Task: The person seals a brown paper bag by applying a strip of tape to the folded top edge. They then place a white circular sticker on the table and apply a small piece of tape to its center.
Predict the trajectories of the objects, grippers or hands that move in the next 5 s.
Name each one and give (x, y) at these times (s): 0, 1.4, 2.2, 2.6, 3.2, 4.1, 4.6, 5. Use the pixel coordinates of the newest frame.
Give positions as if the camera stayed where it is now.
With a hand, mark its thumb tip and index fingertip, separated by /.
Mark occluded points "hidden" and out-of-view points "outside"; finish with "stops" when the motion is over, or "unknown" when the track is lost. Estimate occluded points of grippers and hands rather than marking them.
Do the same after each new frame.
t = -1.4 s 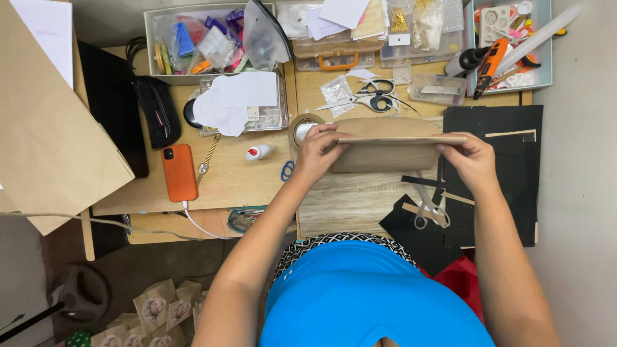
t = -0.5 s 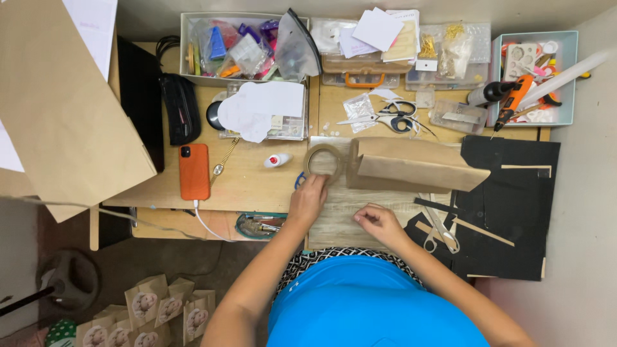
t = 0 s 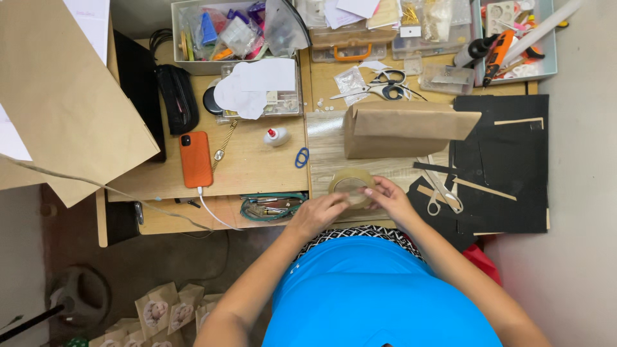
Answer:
roll of clear tape: (353, 189) (365, 210) (373, 208) (373, 213) (373, 221) (375, 203) (368, 210) (368, 205)
left hand: (343, 208)/(345, 206) (366, 218)/(366, 203) (368, 215)/(369, 198) (372, 216)/(373, 199) (372, 216)/(372, 199) (363, 212)/(360, 192) (370, 221)/(369, 202) (366, 210)/(363, 189)
right hand: (366, 191)/(366, 180) (376, 218)/(374, 198) (379, 217)/(382, 202) (380, 218)/(382, 205) (380, 219)/(378, 207) (391, 216)/(393, 197) (375, 221)/(376, 203) (364, 221)/(375, 205)

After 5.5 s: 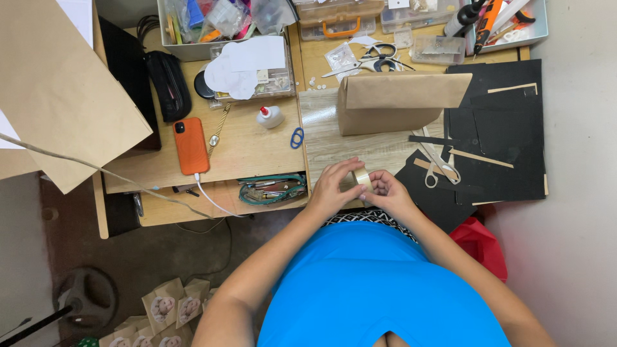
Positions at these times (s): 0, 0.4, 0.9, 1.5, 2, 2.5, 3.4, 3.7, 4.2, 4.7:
roll of clear tape: (361, 180) (360, 181) (363, 182) (364, 186) (363, 188) (363, 189) (362, 190) (362, 191) (361, 193) (356, 193)
left hand: (365, 190)/(363, 165) (363, 187)/(364, 169) (366, 188)/(365, 167) (365, 192)/(365, 174) (365, 195)/(366, 178) (366, 197)/(368, 180) (363, 197)/(365, 180) (362, 198)/(365, 182) (361, 201)/(364, 184) (353, 190)/(357, 168)
right hand: (360, 197)/(367, 178) (360, 196)/(365, 178) (366, 194)/(367, 177) (383, 188)/(371, 181) (378, 186)/(370, 183) (372, 183)/(368, 185) (375, 187)/(368, 185) (374, 189)/(366, 187) (375, 191)/(365, 187) (368, 197)/(363, 195)

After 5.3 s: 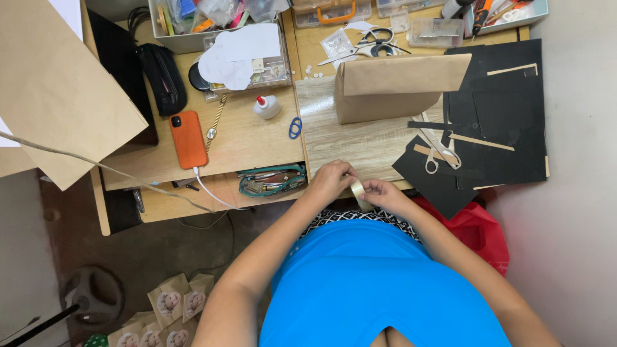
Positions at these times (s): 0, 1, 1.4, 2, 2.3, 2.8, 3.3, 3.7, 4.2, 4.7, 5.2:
roll of clear tape: (360, 194) (367, 204) (362, 204) (365, 205) (365, 199) stops
silver metal scissors: (437, 147) (437, 147) (437, 147) (437, 147) (437, 147) (434, 146) (436, 148) (448, 170) (406, 170) (403, 167) (399, 166)
left hand: (355, 179)/(354, 176) (364, 175)/(360, 172) (356, 180)/(358, 177) (364, 158)/(365, 157) (364, 154)/(366, 148) (362, 151)/(362, 150) (366, 153)/(366, 151) (365, 155)/(366, 142) (365, 151)/(363, 150) stops
right hand: (357, 199)/(357, 191) (365, 207)/(365, 205) (360, 214)/(358, 207) (360, 193)/(362, 199) (377, 177)/(379, 184) (434, 167)/(448, 159) (430, 167)/(442, 161) (464, 195)/(466, 188) (425, 190)/(427, 179) (425, 179)/(423, 169) (419, 181)/(418, 170)

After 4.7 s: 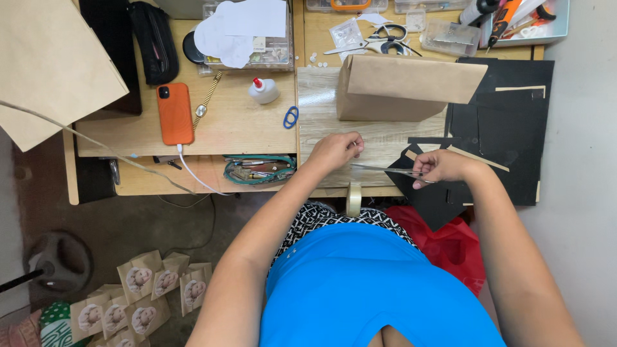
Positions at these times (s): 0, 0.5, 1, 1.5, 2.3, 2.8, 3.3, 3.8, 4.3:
brown paper bag: (403, 88) (403, 88) (403, 88) (403, 88) (403, 88) (403, 88) (405, 87) (397, 96) (368, 146)
silver metal scissors: (397, 172) (393, 170) (388, 169) (380, 158) (382, 164) (382, 164) (382, 164) (382, 164) hidden
small piece of clear tape: hidden hidden (354, 154) (350, 142) (369, 137) (410, 135) hidden hidden hidden
left hand: (359, 150)/(358, 150) (358, 149)/(358, 149) (357, 145)/(357, 143) (348, 136)/(354, 131) (364, 136)/(366, 127) (383, 137)/(394, 119) (364, 106)/(345, 71) (369, 87)/(367, 80) (345, 108)/(339, 101)
right hand: (417, 188)/(418, 177) (411, 189)/(412, 177) (411, 184)/(410, 175) (392, 175)/(395, 159) (375, 133)/(380, 130) (413, 132)/(416, 134) (454, 105)/(479, 92) (453, 95)/(491, 48) (427, 123)/(454, 85)

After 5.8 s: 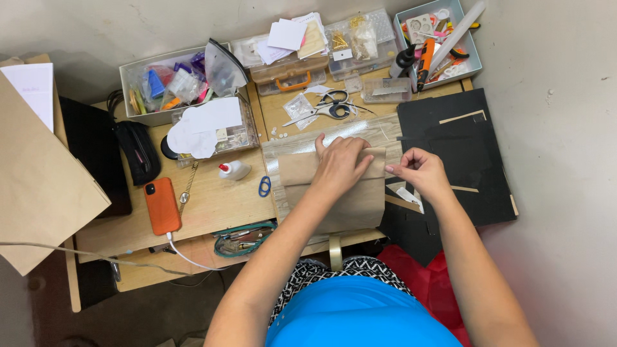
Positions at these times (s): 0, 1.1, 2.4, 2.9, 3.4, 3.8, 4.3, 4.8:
brown paper bag: (333, 190) (333, 192) (333, 194) (334, 195) (328, 176) (337, 172) stops
left hand: (370, 159)/(367, 150) (368, 161)/(367, 152) (374, 171)/(368, 157) (374, 171)/(369, 159) (374, 164)/(370, 162) (355, 168)/(351, 150) (320, 227)/(322, 224) (334, 227)/(333, 224)
right hand: (388, 168)/(401, 169) (381, 170)/(388, 170) (374, 167)/(369, 161) (377, 178)/(381, 181) (368, 166)/(370, 164) (377, 164)/(379, 160) (364, 223)/(363, 210) (363, 224)/(360, 206)

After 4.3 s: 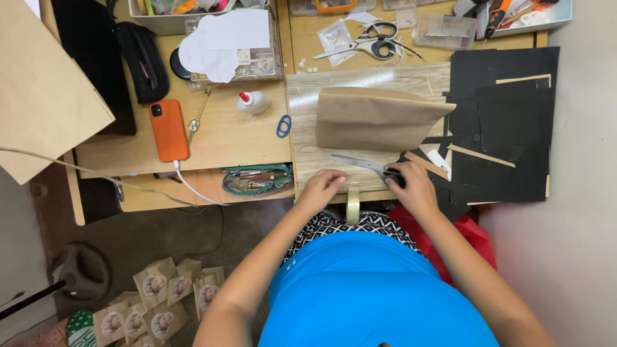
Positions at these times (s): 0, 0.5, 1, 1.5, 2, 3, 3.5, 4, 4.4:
silver metal scissors: (378, 169) (375, 168) (375, 169) (415, 182) (396, 193) (380, 170) (354, 176) stops
left hand: (344, 179)/(346, 175) (357, 181)/(355, 177) (354, 181)/(355, 179) (352, 177)/(357, 177) (353, 176)/(358, 177) (324, 163)/(330, 154) (329, 157)/(325, 149) (338, 163)/(321, 143) (333, 161)/(312, 131)
right hand: (389, 181)/(391, 167) (388, 182)/(388, 162) (393, 186)/(387, 165) (434, 202)/(428, 185) (414, 209)/(407, 190) (398, 181)/(401, 175) (347, 163)/(348, 142) (337, 156)/(340, 159) (327, 151)/(330, 153)

